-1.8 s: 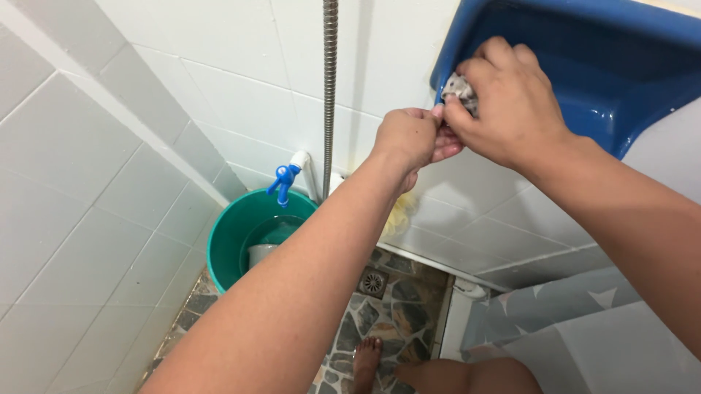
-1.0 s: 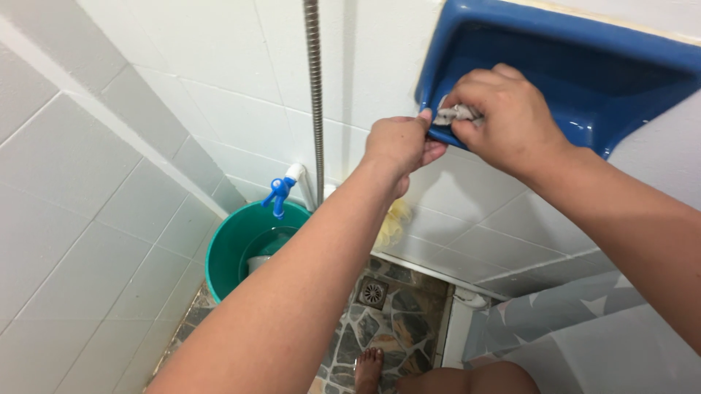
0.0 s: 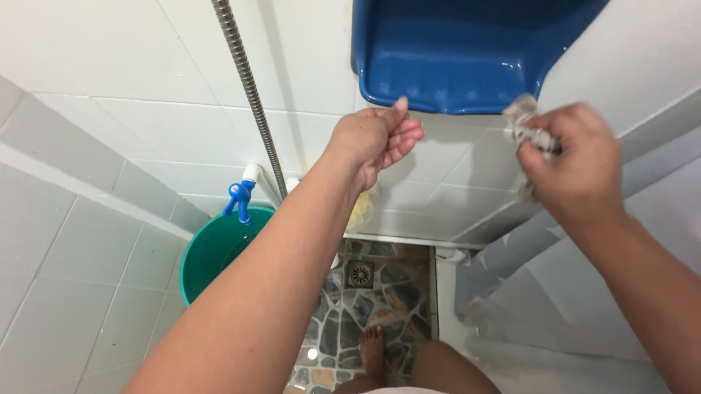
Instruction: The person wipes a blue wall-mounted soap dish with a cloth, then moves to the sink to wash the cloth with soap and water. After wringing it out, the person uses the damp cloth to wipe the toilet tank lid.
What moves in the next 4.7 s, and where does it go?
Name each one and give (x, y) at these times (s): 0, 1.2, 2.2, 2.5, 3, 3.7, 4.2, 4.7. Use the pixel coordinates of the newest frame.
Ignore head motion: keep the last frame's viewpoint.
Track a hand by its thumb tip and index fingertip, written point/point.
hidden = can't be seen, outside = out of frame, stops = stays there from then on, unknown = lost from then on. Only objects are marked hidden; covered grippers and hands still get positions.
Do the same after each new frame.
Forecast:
polka-dot cloth: (532, 136) outside hidden hidden hidden hidden hidden outside
left hand: (408, 100)/(406, 115) outside unknown
right hand: (532, 144)/(528, 126) outside unknown

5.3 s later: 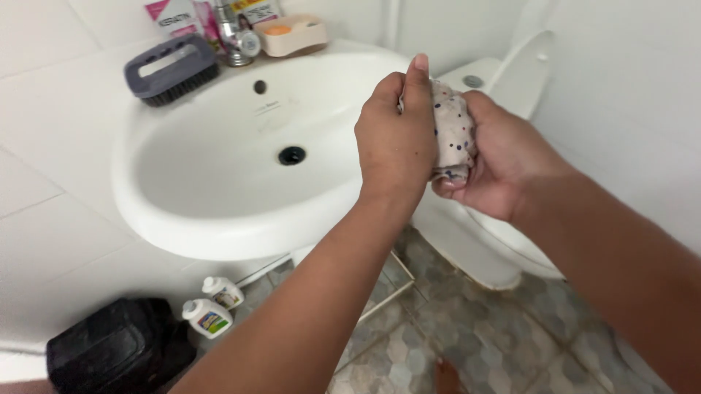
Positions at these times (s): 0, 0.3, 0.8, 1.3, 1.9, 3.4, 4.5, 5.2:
polka-dot cloth: (451, 131) (403, 95) (338, 112) (319, 130) (313, 132) (317, 134) (317, 137) (316, 140)
white soap bar: hidden (296, 26) (296, 26) (296, 26) (296, 26) hidden (293, 38) (280, 33)
left hand: (417, 62)/(411, 120) (368, 60)/(363, 82) (305, 90)/(298, 114) (288, 115)/(295, 122) (287, 122)/(287, 131) (284, 132)/(288, 142) (286, 137)/(290, 148) (281, 141)/(286, 153)
right hand: (447, 100)/(443, 111) (407, 63)/(401, 83) (339, 85)/(335, 81) (311, 6)/(315, 7) (296, 29)/(293, 33) (303, 22)/(290, 44) (293, 42)/(292, 44) (294, 39)/(284, 23)

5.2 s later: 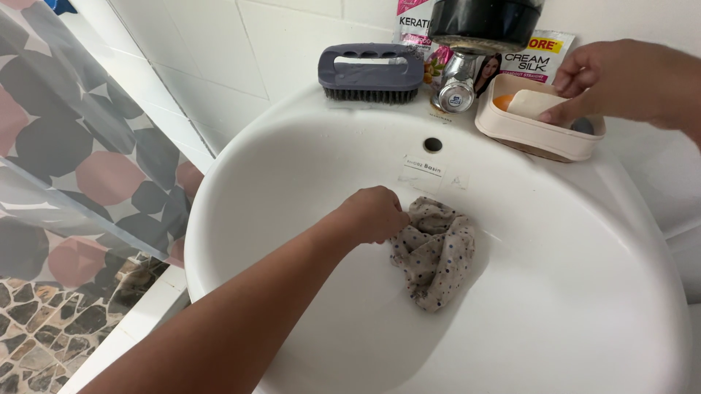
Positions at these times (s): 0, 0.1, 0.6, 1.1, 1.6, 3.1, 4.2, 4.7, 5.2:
polka-dot cloth: (434, 252) (435, 252) (446, 255) (421, 200) (393, 192) (438, 218) (444, 232) (426, 253) (413, 253)
white soap bar: (535, 105) (535, 105) (608, 148) (489, 212) (479, 164) hidden hidden (455, 251) (569, 144)
chrome faucet knob: (456, 98) (456, 98) (456, 98) (456, 98) (456, 98) (483, 77) (469, 101) stops
left hand: (398, 218)/(391, 233) (398, 221)/(385, 226) (447, 233)/(427, 248) (436, 115)/(416, 126) (485, 167)/(471, 167) (503, 86)/(454, 88) (507, 151)/(475, 191) (430, 206)/(430, 206) (436, 211)/(417, 223)
right hand: (543, 125)/(555, 95) (544, 119)/(550, 95) (616, 146)/(606, 136) (487, 204)/(481, 203) (450, 183)/(442, 184) (446, 193)/(428, 193) (438, 175)/(414, 193) (432, 210)/(416, 225) (569, 136)/(577, 123)

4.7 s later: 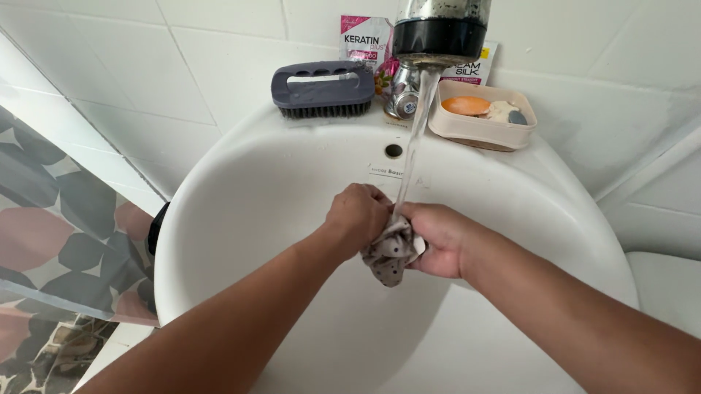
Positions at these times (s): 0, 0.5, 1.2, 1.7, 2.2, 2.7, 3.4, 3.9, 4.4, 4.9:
polka-dot cloth: (391, 252) (380, 254) (385, 285) (386, 287) (397, 261) (409, 248) (399, 223) (412, 237) (407, 227) (406, 245)
white soap bar: (417, 245) (496, 134) (486, 108) (485, 113) stops
left hand: (388, 206)/(388, 207) (394, 210)/(379, 225) (411, 235)/(389, 244) (411, 237)/(390, 243) (403, 255)/(403, 220) (421, 195)/(411, 193) (397, 187)/(387, 188) (426, 193)/(389, 195) (393, 201)/(392, 203) (437, 213)/(392, 196)
right hand: (391, 210)/(378, 227) (495, 126)/(499, 115) (487, 109)/(487, 104) (482, 113)/(479, 105) (475, 162)/(453, 183) (412, 184)/(385, 210) (405, 172)/(376, 201) (401, 171)/(371, 202) (413, 173)/(381, 206) (384, 207)/(374, 223)

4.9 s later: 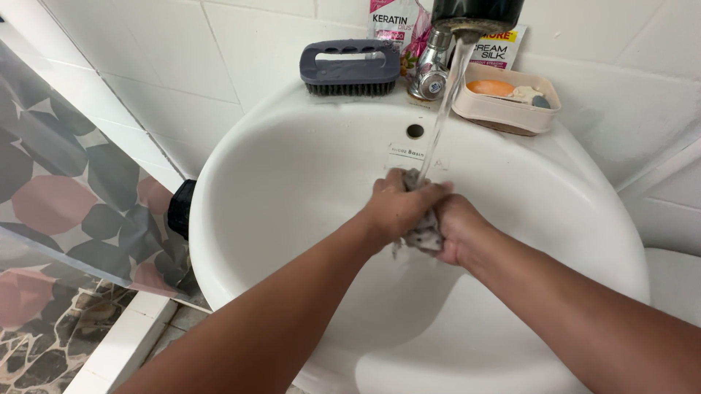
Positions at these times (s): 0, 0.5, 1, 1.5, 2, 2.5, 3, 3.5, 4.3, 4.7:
polka-dot cloth: (423, 224) (411, 245) (407, 246) (411, 256) (399, 261) (407, 257) (406, 256) (410, 245) (420, 229) (408, 236)
left hand: (458, 188)/(411, 176) (414, 213)/(406, 208) (441, 225)/(412, 202) (456, 226)/(432, 180) (402, 230)/(400, 218) (419, 201)/(409, 197) (417, 156)/(408, 194) (411, 170)/(402, 192) (431, 191)/(425, 204) (414, 163)/(405, 202)
right hand: (402, 188)/(391, 204) (410, 191)/(400, 206) (417, 191)/(407, 204) (413, 186)/(405, 197) (410, 196)/(399, 195) (440, 160)/(395, 191) (420, 195)/(415, 176) (403, 187)/(375, 211) (420, 182)/(416, 190) (405, 171)/(379, 204)

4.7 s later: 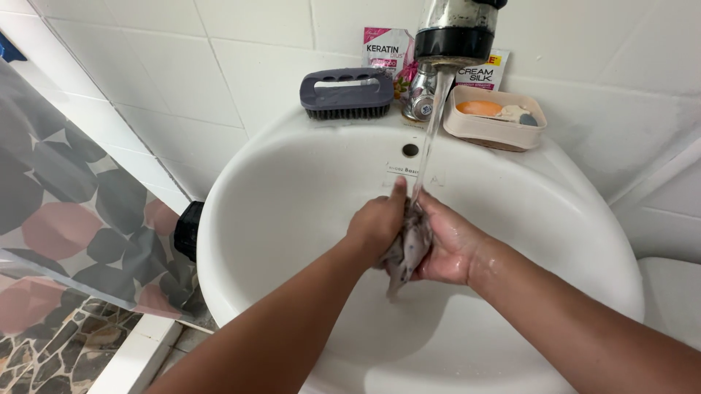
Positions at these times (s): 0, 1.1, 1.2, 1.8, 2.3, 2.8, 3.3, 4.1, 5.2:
polka-dot cloth: (405, 250) (409, 255) (405, 242) (419, 243) (410, 236) (417, 252) (412, 235) (415, 242) (396, 254)
left hand: (408, 179)/(403, 217) (405, 220)/(398, 226) (400, 214)/(417, 205) (416, 212)/(404, 226) (410, 193)/(410, 213) (403, 224)/(393, 226) (420, 228)/(407, 204) (402, 226)/(402, 219) (380, 245)/(372, 231)
right hand: (401, 187)/(377, 219) (401, 206)/(381, 230) (405, 220)/(395, 222) (417, 194)/(416, 224) (414, 193)/(402, 218) (412, 204)/(407, 227) (413, 235)/(410, 236) (408, 191)/(392, 221) (395, 210)/(400, 209)

